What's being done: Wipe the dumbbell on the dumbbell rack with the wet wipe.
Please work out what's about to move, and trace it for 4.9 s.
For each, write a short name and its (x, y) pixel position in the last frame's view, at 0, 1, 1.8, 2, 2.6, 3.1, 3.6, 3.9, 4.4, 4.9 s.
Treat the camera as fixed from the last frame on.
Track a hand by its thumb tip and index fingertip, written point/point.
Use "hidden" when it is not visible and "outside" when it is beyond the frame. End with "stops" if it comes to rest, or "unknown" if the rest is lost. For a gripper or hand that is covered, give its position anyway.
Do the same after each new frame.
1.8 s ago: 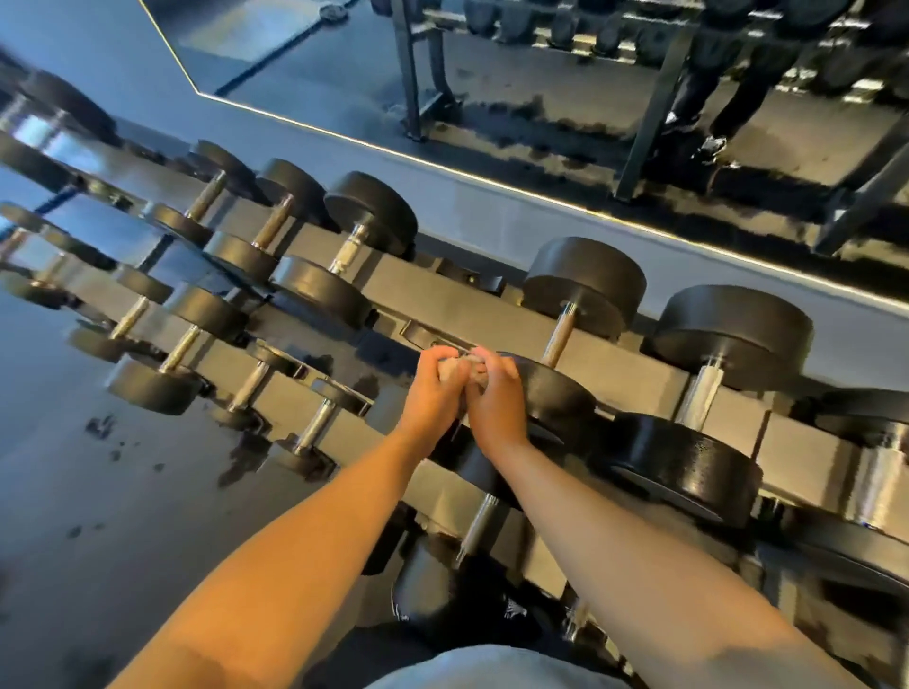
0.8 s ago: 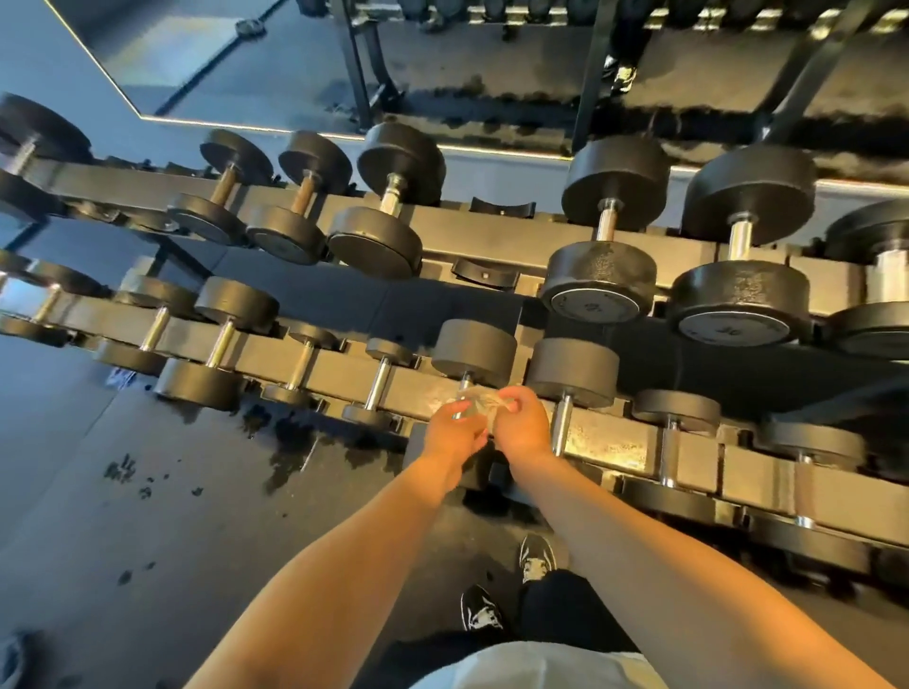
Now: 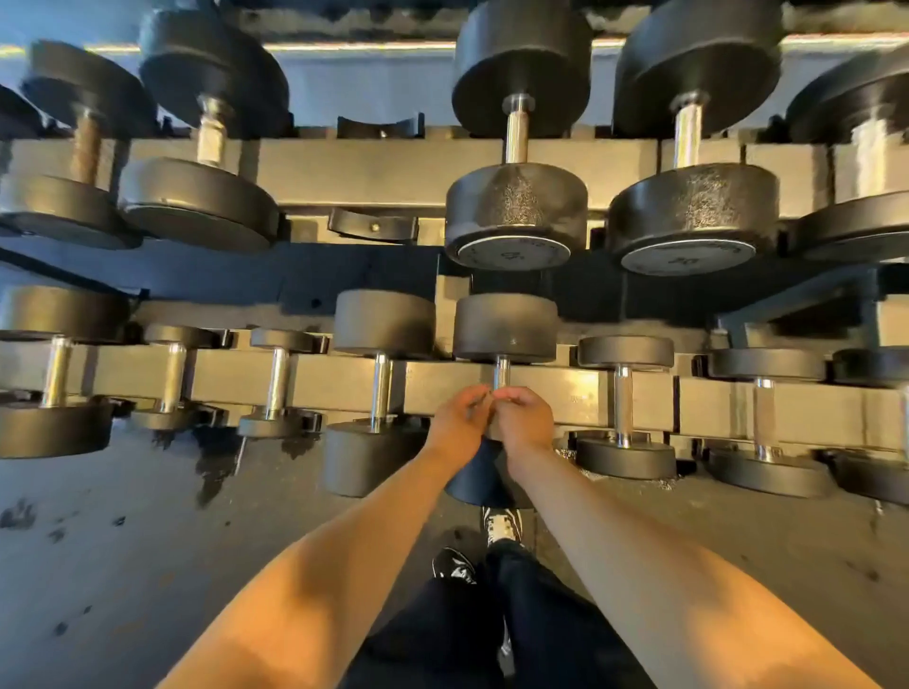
white wet wipe: (493, 402) (505, 420) (500, 423) (502, 414) (506, 390) (511, 389) (504, 418) (501, 417) (513, 389) (542, 337)
left hand: (484, 401)/(486, 386) (496, 418)/(493, 413) (485, 415)/(489, 413) (499, 419)/(499, 405) (486, 407)/(494, 389) (479, 409)/(489, 393) (476, 406)/(487, 390) (478, 408)/(490, 392) (481, 405)/(491, 389) (493, 373)/(490, 346)
right hand: (499, 403)/(489, 396) (520, 417)/(511, 405) (512, 413)/(516, 414) (499, 408)/(498, 402) (510, 370)/(495, 373) (512, 374)/(499, 375) (493, 430)/(495, 421) (502, 421)/(506, 422) (505, 396)/(515, 389) (524, 350)/(550, 332)

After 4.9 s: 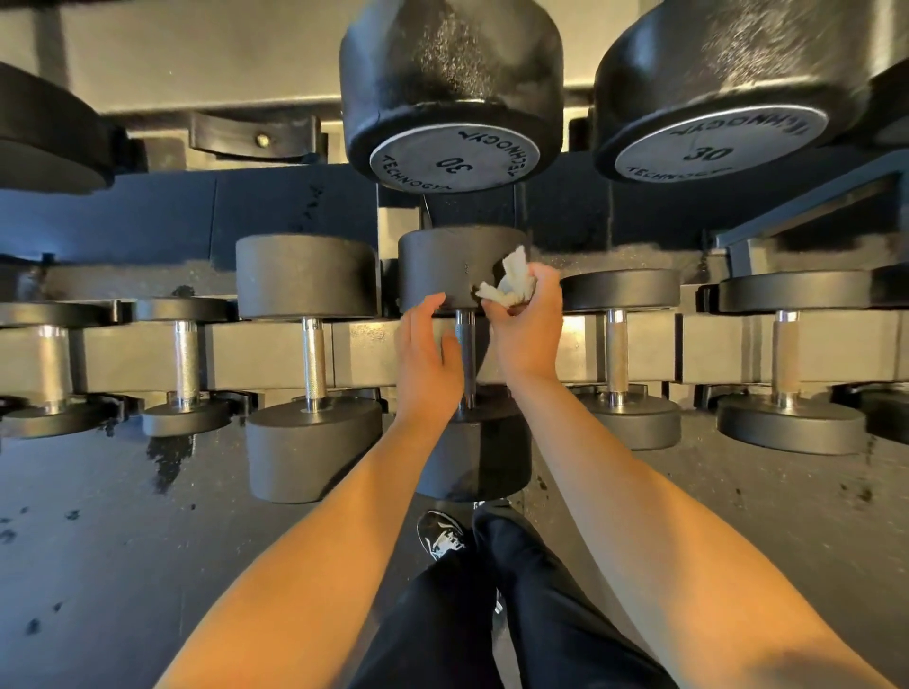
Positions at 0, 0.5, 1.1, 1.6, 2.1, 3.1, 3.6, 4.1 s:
white wet wipe: (508, 280) (474, 247) (484, 224) (435, 277) (476, 233) (501, 357) (512, 415) (413, 432)
left hand: (446, 334)/(439, 297) (490, 297)/(494, 252) (502, 281)/(515, 235) (434, 284)/(411, 253) (488, 286)/(505, 235) (476, 362)/(512, 331) (502, 472)/(533, 425) (427, 460)/(402, 420)
right hand: (485, 299)/(519, 271) (518, 307)/(517, 267) (522, 284)/(514, 266) (512, 305)/(513, 277) (533, 303)/(530, 284) (542, 373)/(532, 363) (543, 445)/(534, 425) (531, 456)/(524, 432)

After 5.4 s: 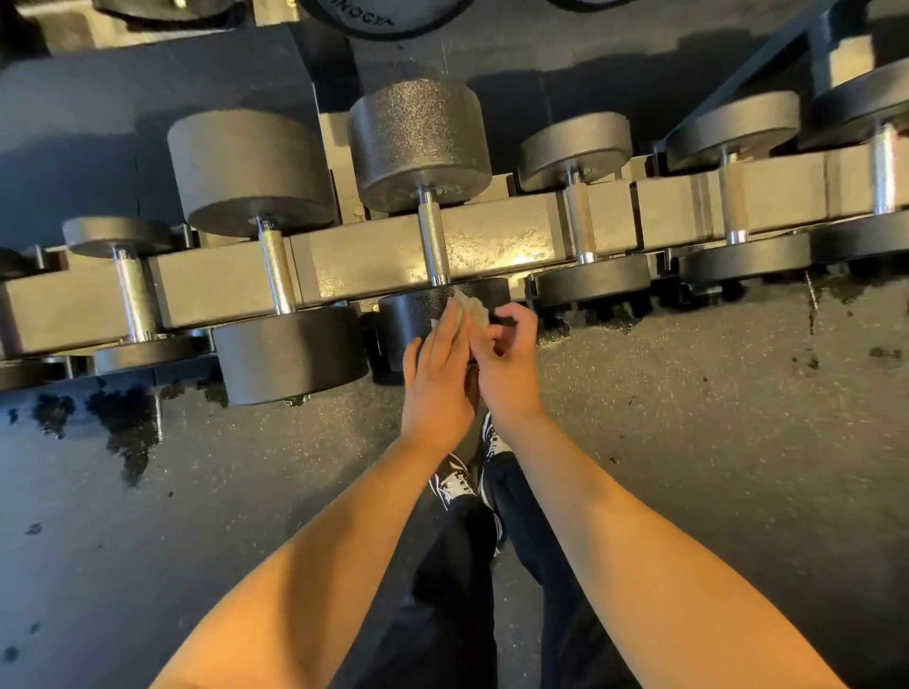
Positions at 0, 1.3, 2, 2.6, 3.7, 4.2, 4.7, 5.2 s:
white wet wipe: (472, 310) (512, 321) (309, 244) (215, 247) (275, 248) (271, 256) (261, 275) (260, 234)
left hand: (477, 375)/(467, 308) (477, 355)/(436, 287) (321, 259)/(324, 251) (212, 234)/(230, 237) (254, 251)/(277, 240) (250, 261)/(277, 257) (248, 284)/(252, 276) (250, 265)/(249, 244)
right hand: (476, 333)/(490, 314) (509, 334)/(519, 319) (339, 237)/(307, 221) (295, 256)/(276, 245) (310, 273)/(297, 276) (308, 272)/(297, 276) (284, 267)/(282, 262) (260, 230)/(261, 223)

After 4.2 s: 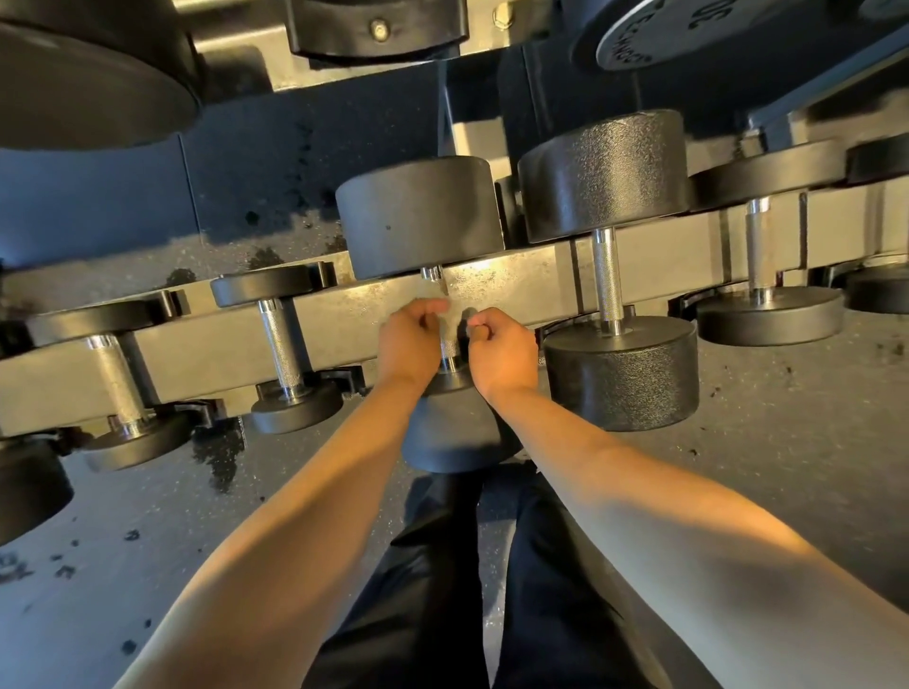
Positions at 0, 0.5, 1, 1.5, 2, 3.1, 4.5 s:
white wet wipe: (442, 310) (441, 335) (441, 291) (429, 281) (438, 283) (420, 287) (454, 335)
left hand: (422, 318)/(446, 309) (425, 345)/(432, 337) (432, 327)/(427, 302) (420, 334)/(427, 314) (419, 338)/(427, 310) (410, 333)/(403, 304) (419, 345)/(431, 338)
right hand: (483, 326)/(468, 329) (467, 326)/(465, 322) (442, 288)/(441, 279) (414, 273)/(432, 273) (446, 270)/(429, 285) (418, 278)/(428, 294) (456, 328)/(454, 337)

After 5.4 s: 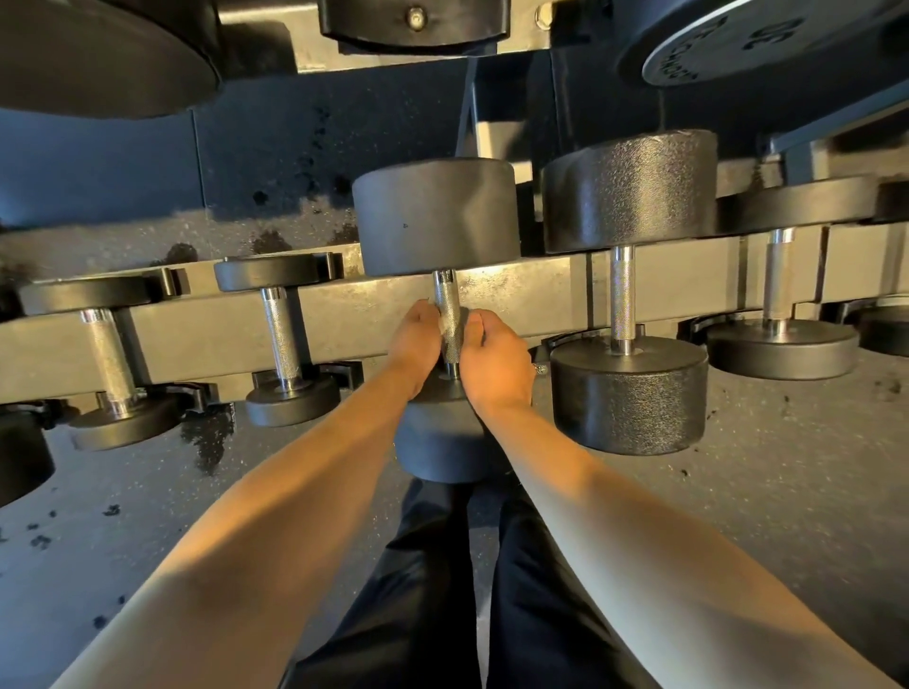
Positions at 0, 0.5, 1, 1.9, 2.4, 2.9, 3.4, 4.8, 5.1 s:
white wet wipe: (445, 325) (438, 351) (455, 294) (412, 376) outside outside outside outside outside
left hand: (429, 308)/(443, 320) (451, 377)/(443, 377) (444, 306)/(447, 284) (449, 419)/(413, 366) outside/(25, 603) outside outside outside outside
right hand: (481, 316)/(464, 330) (480, 320)/(466, 338) (483, 317)/(467, 335) (437, 388)/(421, 353) (70, 463)/(15, 422) outside outside outside outside

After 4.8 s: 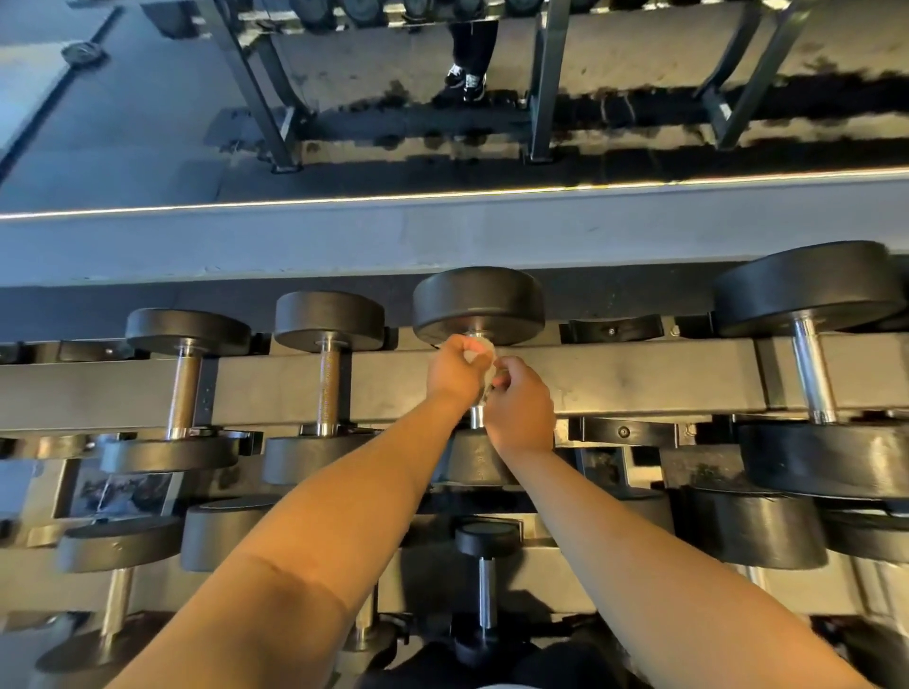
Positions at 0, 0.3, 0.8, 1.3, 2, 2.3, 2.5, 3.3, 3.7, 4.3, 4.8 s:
white wet wipe: (481, 355) (481, 385) (479, 390) (477, 389) (476, 337) (488, 359) (497, 344) (488, 367) (482, 360) (474, 409) (473, 379)
left hand: (489, 353)/(483, 349) (486, 421)/(486, 413) (495, 400)/(480, 399) (472, 410)/(465, 404) (458, 391)/(473, 374) (461, 394)/(483, 381) (458, 391)/(480, 376) (456, 390)/(477, 375) (453, 391)/(478, 376) (446, 389)/(449, 364) (477, 380)/(477, 368)
right hand: (499, 381)/(489, 368) (499, 385)/(488, 369) (506, 380)/(506, 356) (498, 381)/(494, 369) (485, 337)/(481, 335) (494, 354)/(489, 361) (486, 340)/(463, 348) (477, 358)/(473, 371) (458, 363)/(473, 359) (464, 418)/(488, 400) (465, 378)/(456, 372)

